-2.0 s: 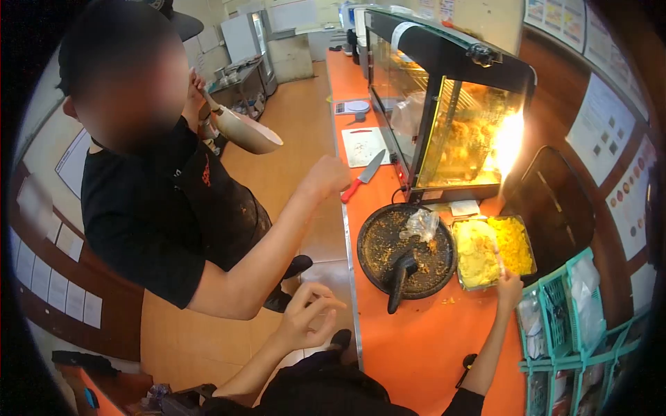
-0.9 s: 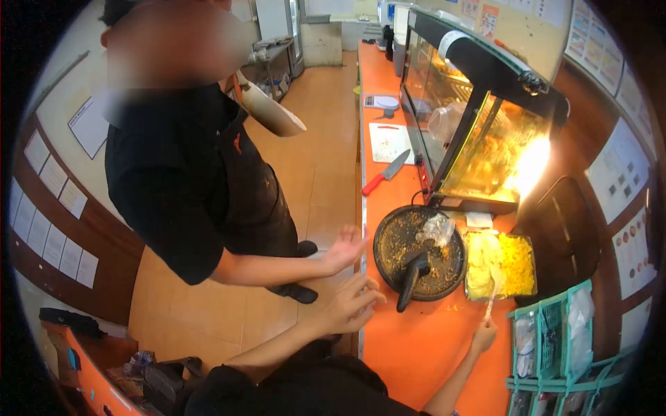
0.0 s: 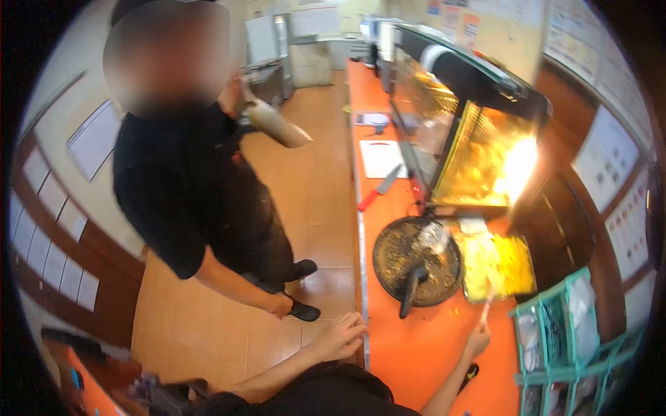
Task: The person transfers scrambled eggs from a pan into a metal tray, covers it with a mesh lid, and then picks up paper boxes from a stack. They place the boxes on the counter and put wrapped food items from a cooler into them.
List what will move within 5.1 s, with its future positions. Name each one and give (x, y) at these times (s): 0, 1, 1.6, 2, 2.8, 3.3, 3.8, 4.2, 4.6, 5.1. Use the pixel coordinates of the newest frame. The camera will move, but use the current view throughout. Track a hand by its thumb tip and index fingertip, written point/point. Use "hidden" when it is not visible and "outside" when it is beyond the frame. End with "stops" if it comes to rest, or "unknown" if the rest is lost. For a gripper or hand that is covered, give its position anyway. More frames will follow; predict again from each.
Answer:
pale pink spatula: (489, 301) (491, 289) (482, 299) (479, 306) (486, 269) (411, 219) hidden hidden hidden hidden
left hand: (359, 337)/(365, 333) (368, 336)/(375, 335) (374, 337)/(381, 336) (379, 341)/(385, 339) (373, 341)/(377, 337) (360, 333)/(365, 331) (341, 331)/(346, 328) (289, 350)/(290, 350) (279, 360)/(278, 359) (286, 354)/(283, 354)
right hand: (481, 322)/(481, 323) (492, 313)/(493, 310) (485, 331)/(491, 322) (485, 338)/(491, 328) (483, 310)/(485, 304) (427, 255)/(426, 249) (456, 313)/(455, 315) (490, 314)/(493, 314) (491, 305)/(492, 305) (506, 277)/(508, 278)

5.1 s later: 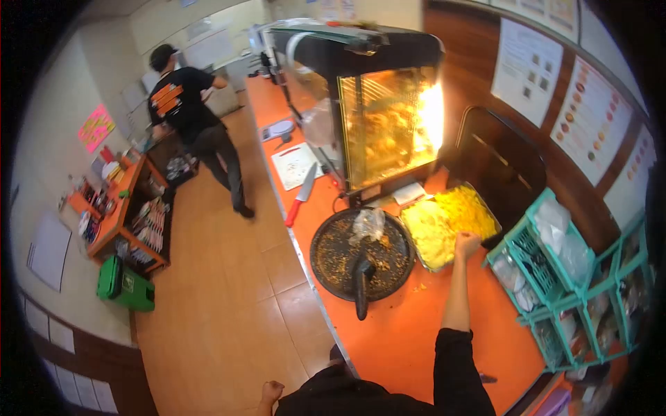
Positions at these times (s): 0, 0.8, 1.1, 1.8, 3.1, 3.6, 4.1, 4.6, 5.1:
left hand: (282, 386)/(281, 387) (282, 382)/(281, 383) (283, 381)/(283, 382) outside outside outside outside outside (304, 309)/(300, 301)
right hand: (461, 232)/(463, 232) (417, 310)/(427, 314) (405, 322)/(418, 327) (341, 306)/(341, 317) (233, 414)/(241, 415) (302, 408)/(313, 407) (344, 409)/(357, 408) (332, 402)/(347, 400) (390, 323)/(390, 319)

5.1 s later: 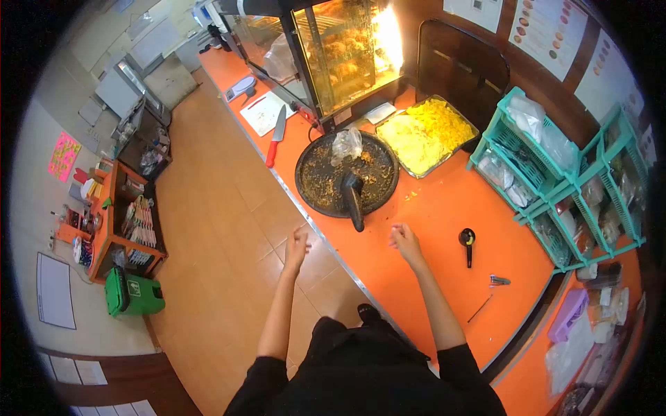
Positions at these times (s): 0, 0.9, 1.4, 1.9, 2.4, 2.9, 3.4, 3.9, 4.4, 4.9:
black mesh food cover: (463, 71) (463, 71) (463, 71) (447, 66) (417, 124) (417, 126) (437, 87) (423, 101) (408, 93) (465, 257)
left hand: (305, 234)/(300, 228) (306, 145)/(306, 155) (353, 131)/(355, 133) (377, 116)/(371, 132) (373, 105)/(381, 119) (364, 95)/(376, 105) (371, 96)/(382, 106) (365, 77)/(375, 86) (324, 97)/(347, 103) (384, 219)/(369, 242)
right hand: (393, 228)/(392, 226) (373, 181)/(390, 199) (455, 84)/(461, 70) (463, 50)/(467, 44) (409, 137)/(400, 109) (380, 127)/(380, 107) (403, 75)/(405, 66) (428, 134)/(438, 130) (448, 150)/(439, 151) (468, 334)/(458, 336)

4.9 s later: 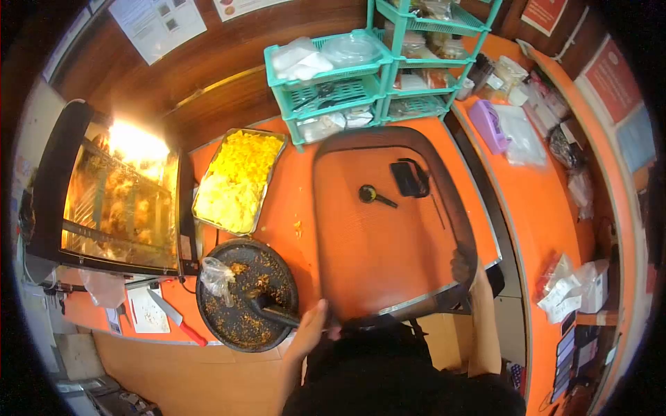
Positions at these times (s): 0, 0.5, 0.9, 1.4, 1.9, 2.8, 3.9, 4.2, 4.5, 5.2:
black mesh food cover: (393, 222) (410, 203) (384, 192) stops
teal plastic tiered rack: (331, 88) (331, 88) (331, 88) (331, 88) (331, 88) (331, 88) (318, 101) (327, 98) stops
left hand: (321, 300)/(335, 320) (383, 276)/(385, 286) (275, 227)/(281, 226) (238, 226)/(250, 223) (204, 218)/(208, 199) (238, 216)/(242, 215) (227, 205)/(216, 206) (222, 224)/(219, 226) (214, 219)/(212, 219) (384, 236)/(387, 239)
right hand: (462, 246)/(459, 257) (473, 213)/(469, 216) (291, 144)/(285, 137) (275, 138)/(276, 132) (283, 148)/(286, 146) (291, 197)/(295, 197) (288, 194)/(289, 197) (294, 193)/(297, 188) (287, 202)/(291, 200) (504, 247)/(505, 251)

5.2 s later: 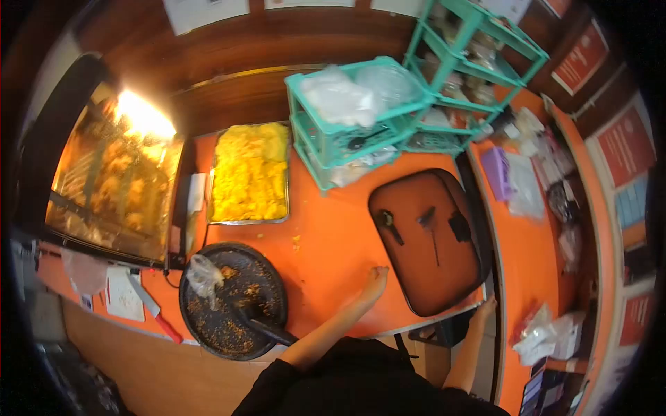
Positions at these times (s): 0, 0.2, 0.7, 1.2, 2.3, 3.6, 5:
black mesh food cover: (429, 241) (430, 241) (426, 240) (230, 225) (225, 155) (226, 171) (212, 199)
black stone mortar with pestle: (233, 301) (233, 301) (233, 301) (233, 301) (233, 301) (248, 289) (245, 284)
small black scoop: (389, 224) (389, 224) (389, 224) (389, 224) (380, 221) (266, 211) (266, 211)
left hand: (383, 265)/(384, 269) (398, 278)/(398, 284) (373, 275)/(380, 291) (185, 306)/(199, 314) (203, 207)/(193, 207) (207, 219)/(212, 217) (157, 375)/(154, 371)
right hand: (492, 292)/(492, 295) (491, 275)/(485, 271) (479, 280)/(469, 278) (363, 260)/(355, 276) (377, 233)/(384, 228) (287, 264)/(288, 250) (87, 300)/(97, 293)

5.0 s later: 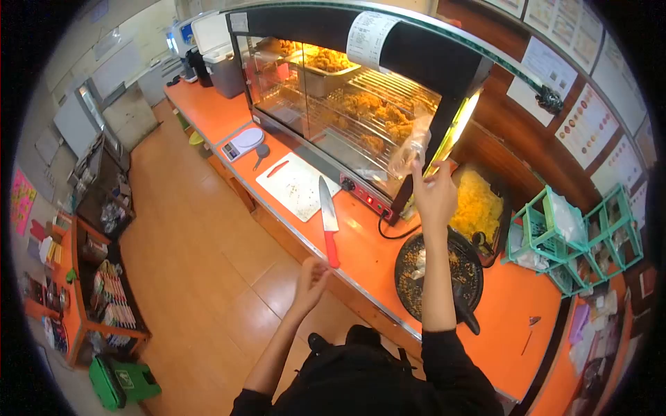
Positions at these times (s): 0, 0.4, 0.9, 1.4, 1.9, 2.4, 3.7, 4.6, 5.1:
left hand: (329, 273)/(325, 267) (372, 167)/(369, 147) (338, 193)/(333, 194) (287, 199)/(281, 202) (213, 187)/(212, 193) (109, 216)/(112, 222) (117, 216)/(115, 220) (161, 211)/(160, 212) (179, 206)/(178, 205)
right hand: (424, 169)/(431, 177) (375, 179)/(374, 180) (343, 197)/(348, 192) (310, 161)/(309, 159) (217, 157)/(222, 156) (95, 194)/(97, 197) (162, 298)/(159, 299) (201, 178)/(205, 176) (210, 137)/(214, 132)

